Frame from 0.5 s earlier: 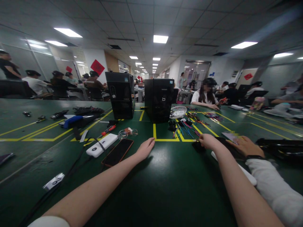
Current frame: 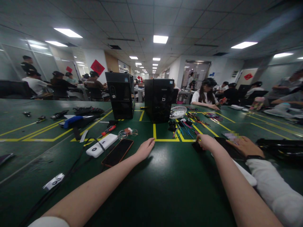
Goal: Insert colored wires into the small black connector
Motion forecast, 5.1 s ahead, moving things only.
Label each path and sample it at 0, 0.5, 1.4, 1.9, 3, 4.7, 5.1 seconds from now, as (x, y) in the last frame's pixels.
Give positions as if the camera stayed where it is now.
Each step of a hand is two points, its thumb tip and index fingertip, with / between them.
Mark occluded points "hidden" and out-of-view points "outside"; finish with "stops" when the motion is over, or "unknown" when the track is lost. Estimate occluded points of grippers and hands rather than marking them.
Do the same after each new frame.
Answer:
right hand: (200, 142)/(197, 141) (199, 144)/(195, 142) (206, 142)/(201, 141) (203, 142)/(201, 143) (203, 142)/(201, 141) (205, 145)/(196, 141) (207, 144)/(200, 139)

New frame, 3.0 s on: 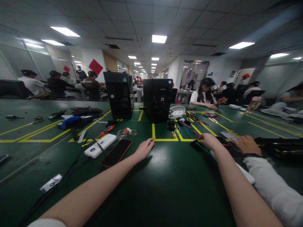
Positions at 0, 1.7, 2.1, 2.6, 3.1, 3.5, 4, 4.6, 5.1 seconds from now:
right hand: (201, 141)/(200, 141) (203, 144)/(194, 140) (206, 144)/(199, 138) (191, 140)/(185, 133) (190, 147)/(186, 146) (192, 147)/(191, 146) (208, 145)/(200, 142) (206, 145)/(198, 142) (200, 147)/(192, 143)

